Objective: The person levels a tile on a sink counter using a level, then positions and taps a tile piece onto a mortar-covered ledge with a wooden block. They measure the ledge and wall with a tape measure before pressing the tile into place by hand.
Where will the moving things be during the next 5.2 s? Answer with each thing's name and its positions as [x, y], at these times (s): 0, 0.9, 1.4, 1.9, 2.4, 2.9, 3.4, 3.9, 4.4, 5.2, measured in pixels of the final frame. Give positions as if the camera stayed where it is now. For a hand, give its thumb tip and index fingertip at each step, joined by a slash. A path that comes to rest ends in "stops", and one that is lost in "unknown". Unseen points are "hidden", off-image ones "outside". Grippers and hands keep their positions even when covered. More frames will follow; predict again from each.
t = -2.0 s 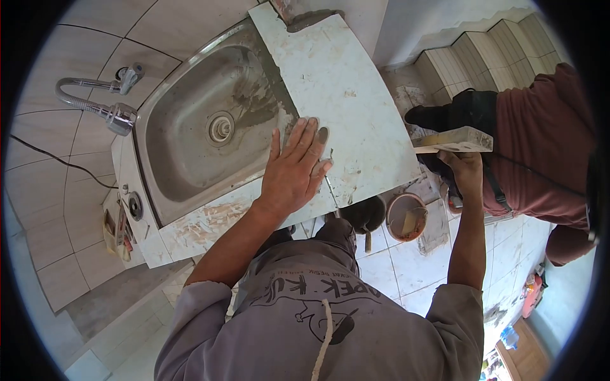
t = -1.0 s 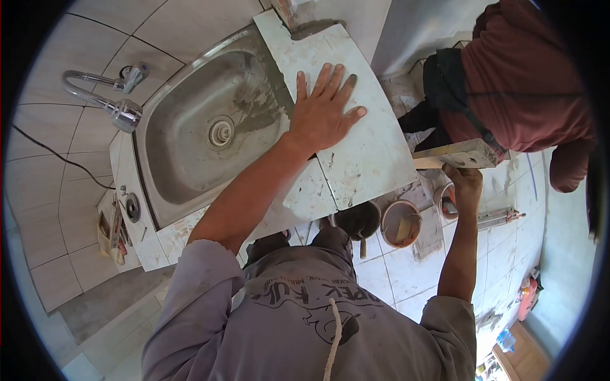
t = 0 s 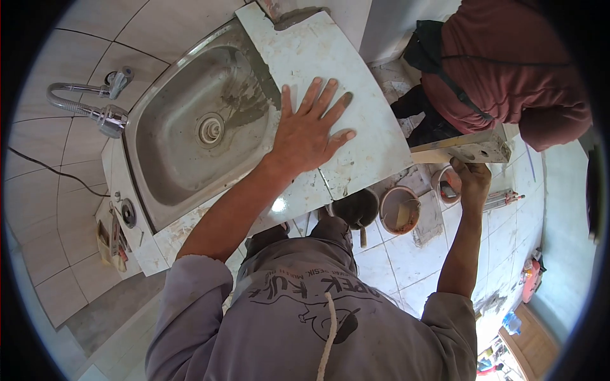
long yellow spirit level: [465, 149] [280, 346] [74, 183] [127, 229] [116, 199] [117, 185] [122, 183] [134, 179] [126, 176] [126, 176]
left hand: [352, 135]/[346, 97] [175, 304]/[150, 258] [123, 311]/[124, 288] [100, 291]/[100, 263] [111, 281]/[115, 272] [115, 278]/[119, 271] [117, 277]/[122, 272] [117, 273]/[122, 268] [88, 247]/[89, 237] [107, 261]/[104, 254]

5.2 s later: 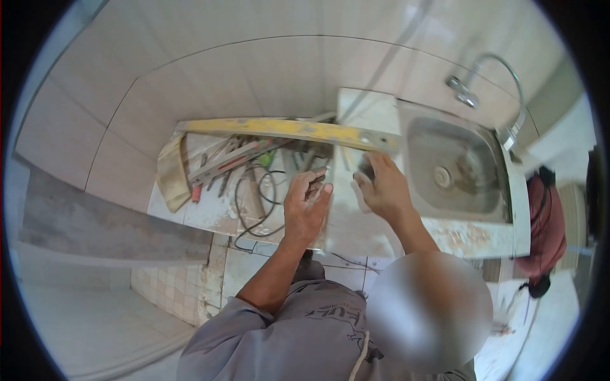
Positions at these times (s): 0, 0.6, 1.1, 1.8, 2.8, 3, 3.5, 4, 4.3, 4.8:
long yellow spirit level: [284, 129] [271, 97] outside [165, 8] [134, 59] [133, 59] [179, 95] stops
left hand: [328, 188]/[319, 173] [181, 186]/[183, 185] [182, 196]/[183, 195] [188, 186]/[190, 184] [184, 206]/[187, 206] [182, 207]/[186, 207] [180, 186]/[174, 184] [187, 190]/[183, 186] [190, 194]/[181, 187] [255, 276]/[256, 269]
right hand: [357, 179]/[366, 162] [284, 94]/[277, 75] outside outside [140, 67]/[147, 61] [147, 67]/[155, 60] [303, 78]/[308, 77] [475, 237]/[485, 232] [481, 305]/[489, 299] [378, 360]/[375, 362]

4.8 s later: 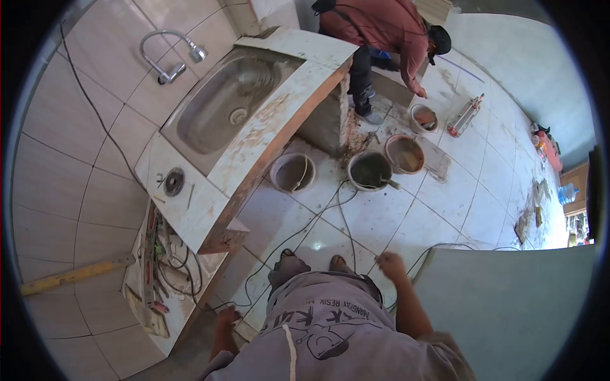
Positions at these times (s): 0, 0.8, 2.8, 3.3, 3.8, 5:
left hand: [238, 313]/[235, 309] [361, 197]/[355, 203] [505, 135]/[501, 137] [492, 174]/[490, 183] [456, 214]/[453, 218] [519, 133]/[518, 136]
right hand: [376, 258]/[380, 262] [456, 227]/[456, 234] [537, 194]/[539, 195] [517, 151]/[518, 152] [480, 133]/[480, 135] [562, 193]/[561, 192]

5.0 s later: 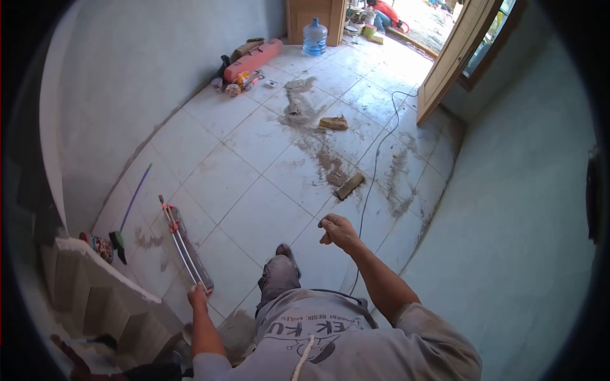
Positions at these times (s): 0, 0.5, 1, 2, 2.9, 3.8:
left hand: [201, 283]/[205, 287] [294, 141]/[291, 147] [348, 66]/[344, 70] [391, 27]/[390, 29] [444, 37]/[442, 37] [502, 76]/[501, 76]
right hand: [324, 223]/[320, 227] [405, 197]/[407, 201] [415, 92]/[416, 97] [432, 47]/[432, 48] [453, 59]/[454, 61] [503, 110]/[503, 112]

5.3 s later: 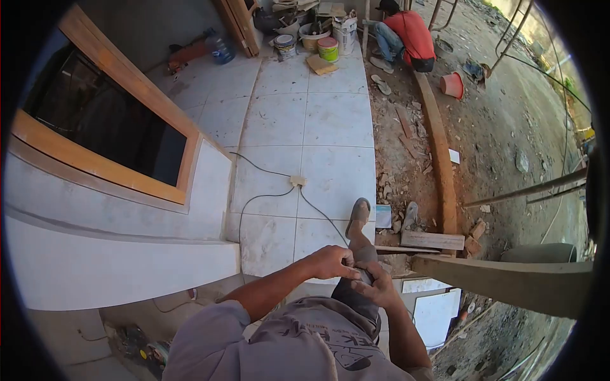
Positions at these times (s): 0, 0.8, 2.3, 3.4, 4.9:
tape measure: [362, 276] [223, 57] [85, 119] [64, 152] [85, 115]
left hand: [357, 275]/[346, 268] [189, 64]/[192, 69] [83, 128]/[84, 129] [61, 153]/[62, 153] [65, 154]/[66, 156]
right hand: [354, 283]/[358, 267] [273, 48]/[273, 50] [99, 98]/[101, 100] [75, 138]/[75, 139] [84, 120]/[85, 121]

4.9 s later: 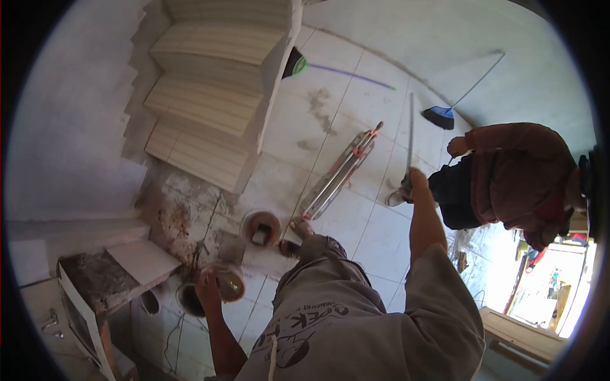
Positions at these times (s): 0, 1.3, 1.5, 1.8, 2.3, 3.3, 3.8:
tape measure: [411, 148] [127, 214] [92, 232] [88, 241] [91, 255] stops
left hand: [207, 271]/[213, 276] [91, 243]/[100, 240] [67, 241]/[75, 241] [62, 245]/[70, 248] [75, 253]/[79, 256] stops
right hand: [407, 173]/[404, 178] [188, 180]/[190, 181] [144, 182]/[148, 184] [128, 188]/[132, 185] [122, 224]/[125, 221] [120, 228]/[123, 228] [121, 227]/[124, 227]

